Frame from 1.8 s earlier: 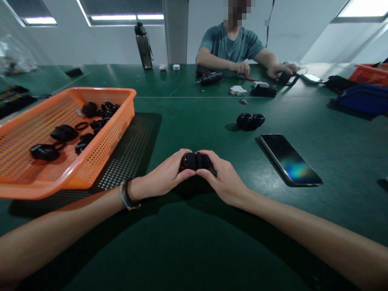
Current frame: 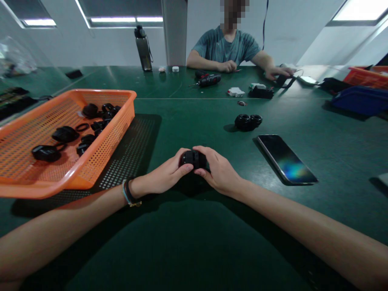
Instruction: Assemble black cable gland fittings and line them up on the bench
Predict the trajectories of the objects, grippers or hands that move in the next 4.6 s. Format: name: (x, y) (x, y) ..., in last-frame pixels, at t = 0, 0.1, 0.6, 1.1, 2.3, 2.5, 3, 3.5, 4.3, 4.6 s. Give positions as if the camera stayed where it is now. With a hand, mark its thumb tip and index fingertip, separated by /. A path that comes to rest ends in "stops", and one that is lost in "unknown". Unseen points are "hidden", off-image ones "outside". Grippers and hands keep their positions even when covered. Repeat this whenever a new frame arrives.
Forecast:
right hand: (193, 172)/(190, 152) (192, 177)/(188, 155) (194, 172)/(190, 155) (193, 167)/(191, 155) (195, 178)/(192, 155) (194, 174)/(192, 155) (194, 164)/(193, 155) (195, 160)/(193, 159) (194, 170)/(190, 152) (196, 166)/(194, 152)

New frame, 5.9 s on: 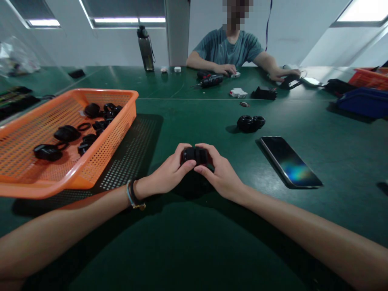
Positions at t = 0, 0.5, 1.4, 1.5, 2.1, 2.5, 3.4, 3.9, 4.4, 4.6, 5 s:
left hand: (197, 159)/(194, 153) (197, 161)/(196, 155) (201, 161)/(195, 153) (197, 159)/(194, 151) (197, 159)/(196, 156) (197, 157)/(195, 156) (201, 167)/(196, 156) (198, 165)/(198, 159) (202, 166)/(200, 158) (202, 168)/(199, 157) (204, 173)/(196, 159)
right hand: (191, 164)/(192, 151) (195, 163)/(195, 153) (196, 157)/(193, 156) (194, 160)/(193, 153) (194, 165)/(192, 150) (194, 163)/(194, 152) (196, 159)/(191, 158) (197, 172)/(193, 152) (200, 170)/(197, 154) (200, 166)/(198, 156) (200, 161)/(196, 161)

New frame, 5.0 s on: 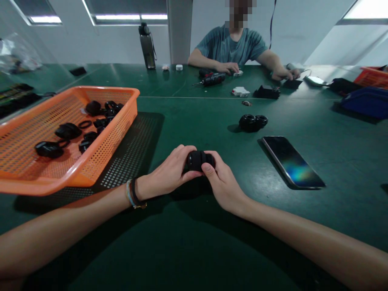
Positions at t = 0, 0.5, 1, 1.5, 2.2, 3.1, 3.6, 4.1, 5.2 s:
black cable gland fitting: (200, 161) (198, 159) (201, 164) (201, 161) (199, 157) (284, 108) (286, 119) (273, 123) (273, 123)
left hand: (206, 173)/(197, 158) (202, 167)/(197, 160) (202, 167)/(198, 172) (205, 167)/(200, 159) (199, 167)/(196, 152) (193, 166)/(200, 157) (195, 169)/(201, 162) (195, 171)/(202, 163) (144, 152)/(143, 147)
right hand: (202, 161)/(197, 161) (197, 172)/(195, 151) (202, 180)/(196, 157) (202, 164)/(199, 154) (196, 162)/(195, 153) (261, 115)/(270, 105) (274, 122)/(287, 114) (280, 115)/(288, 102) (190, 178)/(183, 161)

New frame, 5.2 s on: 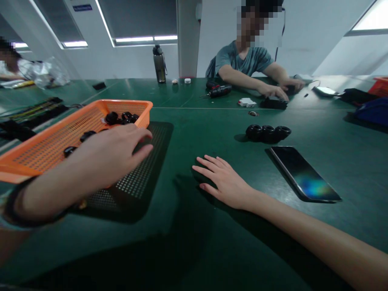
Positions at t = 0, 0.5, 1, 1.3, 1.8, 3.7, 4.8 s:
black threaded gland body: hidden hidden hidden (113, 107) (192, 157) (207, 177) (207, 177)
right hand: (198, 185)/(191, 168) (199, 185)/(190, 167) (198, 185)/(191, 168) (199, 184)/(191, 167) (220, 152)/(216, 147) (215, 159)/(211, 153) (231, 146)/(228, 144)

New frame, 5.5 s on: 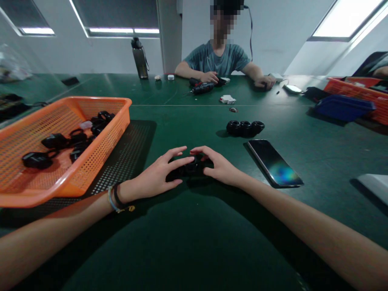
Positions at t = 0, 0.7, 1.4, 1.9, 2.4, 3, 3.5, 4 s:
black threaded gland body: (200, 164) (193, 164) (196, 160) (196, 161) (193, 161) (192, 161) stops
black domed gland cap nut: (176, 171) (166, 158) (168, 159) (181, 158) (181, 159) (179, 159) (179, 159) (177, 162)
left hand: (180, 179)/(195, 159) (172, 167)/(173, 149) (173, 169)/(177, 153) (183, 168)/(183, 153) (183, 169)/(183, 154) (182, 169)/(182, 156) (181, 169)/(182, 152) (180, 171)/(186, 152)
right hand: (203, 170)/(190, 155) (191, 173)/(188, 161) (194, 168)/(195, 152) (196, 167)/(193, 155) (194, 168)/(187, 153) stops

